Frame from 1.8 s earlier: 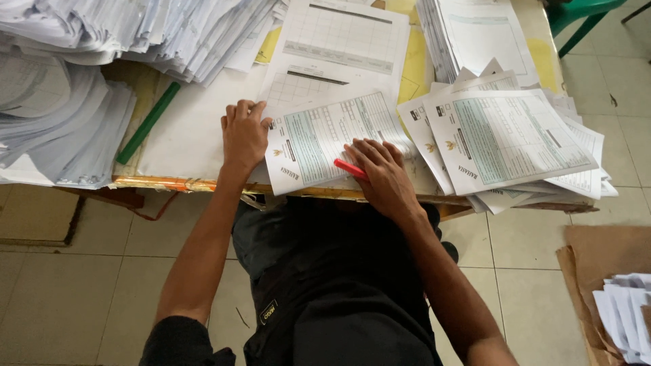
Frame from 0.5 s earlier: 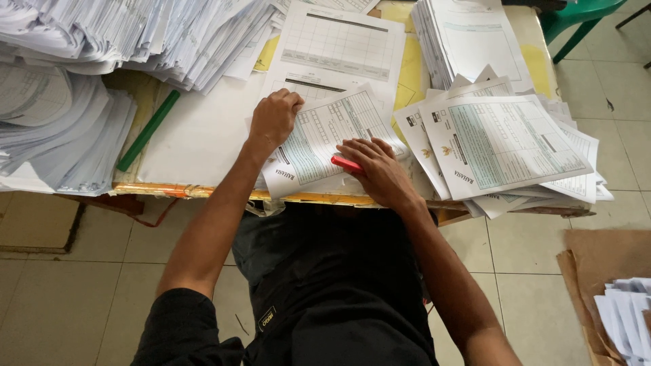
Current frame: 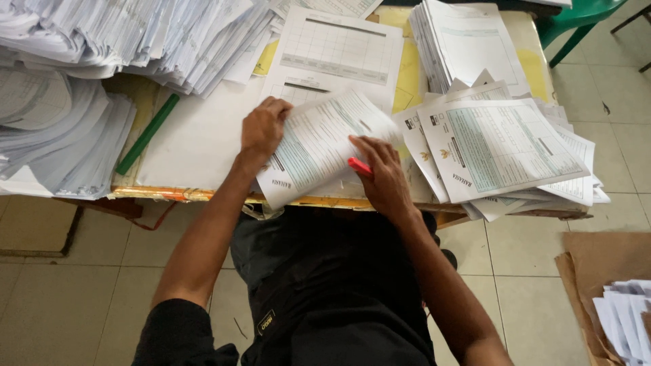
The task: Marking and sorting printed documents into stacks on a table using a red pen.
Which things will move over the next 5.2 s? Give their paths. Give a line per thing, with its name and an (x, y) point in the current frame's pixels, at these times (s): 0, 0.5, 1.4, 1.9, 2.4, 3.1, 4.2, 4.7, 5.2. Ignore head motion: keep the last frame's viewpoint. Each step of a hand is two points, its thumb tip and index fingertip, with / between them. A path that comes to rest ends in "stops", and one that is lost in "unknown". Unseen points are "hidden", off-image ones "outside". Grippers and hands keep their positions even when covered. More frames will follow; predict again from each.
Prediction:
red pen: (360, 167) (287, 174) (375, 116) (348, 129) (321, 183) (350, 162) (418, 189) (485, 175) (453, 179)
printed form with green cover: (325, 145) (318, 136) (314, 137) (311, 114) (306, 113) (301, 158) (366, 153) (459, 130) (492, 127)
printed form with green cover: (336, 66) (336, 66) (336, 66) (336, 66) (336, 66) (336, 66) (336, 66) (336, 66) (322, 94)
left hand: (287, 112)/(291, 109) (268, 112)/(268, 109) (267, 111)/(268, 110) (289, 113)/(275, 89) (305, 129)/(298, 111) (306, 217)/(325, 196) (366, 182)/(387, 179) (337, 163)/(324, 119) (298, 160)/(302, 141)
right hand: (351, 168)/(350, 137) (312, 203)/(292, 184) (379, 136)/(375, 126) (365, 142)/(355, 135) (349, 196)/(334, 193) (370, 186)/(357, 172) (415, 169)/(413, 134) (477, 164)/(475, 152) (436, 175)/(436, 158)

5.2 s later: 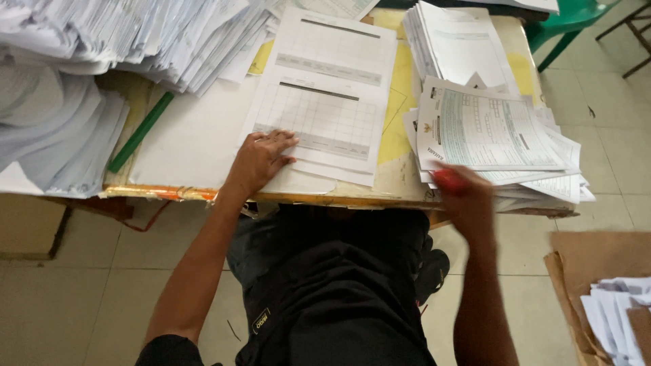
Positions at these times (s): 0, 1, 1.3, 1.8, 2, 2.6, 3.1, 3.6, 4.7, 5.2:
red pen: (448, 179) (366, 163) (379, 214) (424, 238) (421, 237) (341, 197) (343, 199) (342, 195) (340, 193) (341, 166)
printed form with green cover: (323, 91) (291, 100) (309, 138) (320, 149) (325, 164) (312, 161) (317, 163) (322, 160) (320, 161) (310, 143)
left hand: (295, 159)/(299, 141) (256, 135)/(259, 132) (274, 211)/(273, 199) (285, 214)/(290, 213) (287, 213)/(285, 207) (259, 160)/(240, 146) (262, 159)/(241, 156) (273, 140)/(270, 133) (278, 131)/(279, 127) (269, 115)/(271, 113)
right hand: (431, 175)/(431, 158) (357, 158)/(356, 154) (374, 209)/(374, 206) (402, 217)/(419, 198) (409, 211)/(410, 193) (338, 189)/(331, 170) (338, 192)/(330, 173) (336, 192)/(330, 172) (335, 190)/(325, 171) (340, 182)/(346, 144)

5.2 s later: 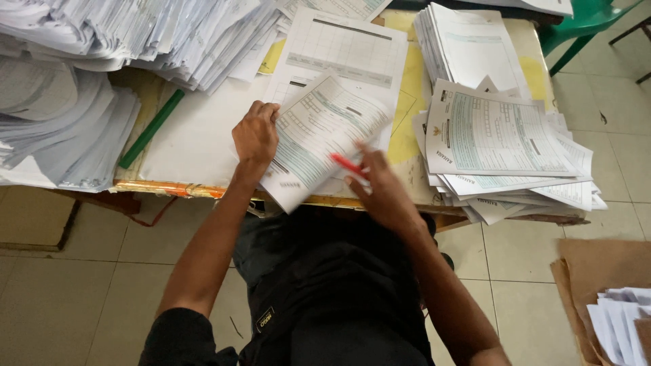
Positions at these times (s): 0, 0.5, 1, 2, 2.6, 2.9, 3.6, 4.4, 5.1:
red pen: (347, 165) (309, 177) (377, 133) (344, 156) (391, 188) (394, 197) (506, 174) (378, 162) (411, 191)
printed form with green cover: (320, 139) (320, 138) (318, 141) (324, 111) (312, 139) (345, 197) (493, 146) stops
printed form with green cover: (338, 59) (338, 59) (338, 59) (338, 59) (338, 59) (338, 59) (330, 91) (328, 87) (326, 141)
left hand: (275, 112)/(277, 110) (277, 116)/(277, 111) (277, 116)/(276, 111) (304, 114)/(299, 101) (331, 220)/(333, 170) (338, 251)/(357, 238) (265, 132)/(253, 115) (255, 126)/(262, 118) (237, 174)/(226, 143)
right hand: (345, 181)/(352, 142) (334, 198)/(316, 179) (387, 158)/(379, 138) (370, 180)/(351, 166) (402, 205)/(397, 189) (372, 201)/(370, 177) (496, 175)/(502, 165) (376, 170)/(380, 157) (396, 173)/(394, 166)

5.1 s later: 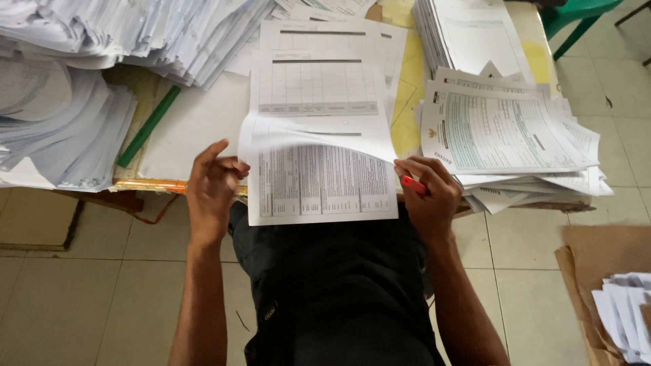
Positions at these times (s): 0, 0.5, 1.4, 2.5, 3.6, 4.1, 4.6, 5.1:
red pen: (413, 185) (383, 213) (356, 211) (338, 176) (349, 167) stops
printed form with green cover: (321, 137) (316, 129) (333, 154) (328, 145) stops
printed form with green cover: (320, 41) (305, 68) stops
left hand: (236, 173)/(224, 142) (253, 209)/(251, 189) (268, 171)/(261, 161) (267, 125)/(258, 130) (297, 111)/(298, 106) stops
right hand: (397, 166)/(395, 159) (378, 213)/(378, 198) (360, 196)/(348, 180) (336, 175)/(325, 155) (347, 164)/(340, 153) (347, 164)/(341, 154) (348, 165)/(340, 159) (348, 165)/(339, 161)

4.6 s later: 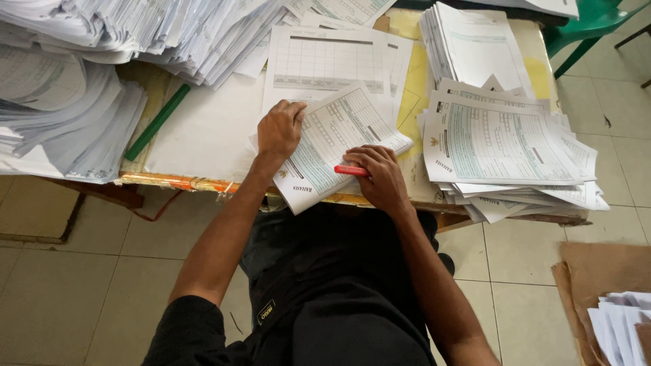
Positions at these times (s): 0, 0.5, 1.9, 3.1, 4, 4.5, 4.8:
red pen: (351, 170) (352, 172) (375, 128) (337, 190) (520, 149) (392, 181) (392, 171)
printed form with green cover: (336, 145) (334, 145) (322, 134) (328, 117) (490, 129) (477, 136) (477, 136)
printed form with green cover: (329, 66) (329, 66) (329, 66) (329, 66) (323, 107) (318, 114) (318, 114)
left hand: (302, 112)/(305, 106) (302, 111)/(303, 108) (285, 110)/(289, 103) (289, 107)/(295, 97) (303, 178)/(297, 138) (296, 197)/(290, 154) (297, 202)/(292, 155)
right hand: (352, 166)/(344, 160) (351, 166)/(344, 161) (384, 152)/(375, 130) (367, 197)/(349, 193) (508, 156)/(519, 144) (398, 197)/(401, 182) (383, 195)/(397, 184)

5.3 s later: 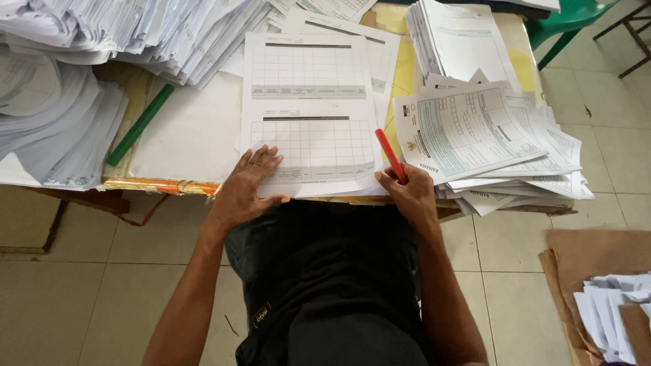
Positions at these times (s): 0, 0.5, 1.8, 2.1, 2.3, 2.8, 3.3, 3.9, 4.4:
red pen: (391, 156) (419, 137) (434, 196) (334, 182) (330, 166) (331, 157) (331, 152) (335, 156) (338, 147)
printed form with green cover: (310, 114) (321, 121) (334, 161) (332, 149) (327, 148) (329, 146) (324, 145) (327, 136) (328, 135)
left hand: (290, 203)/(284, 158) (289, 209)/(284, 167) (295, 210)/(293, 194) (277, 137)/(273, 119) (266, 129)/(263, 116) (276, 118)/(269, 121) (274, 114)/(270, 117) (285, 121)/(282, 122) (281, 116)/(277, 118)
right hand: (374, 174)/(383, 177) (403, 156)/(405, 167) (404, 207)/(399, 215) (340, 182)/(339, 167) (334, 174)/(334, 156) (332, 166)/(334, 149) (329, 163)/(334, 150) (330, 163)/(332, 153) (333, 154)/(335, 141)

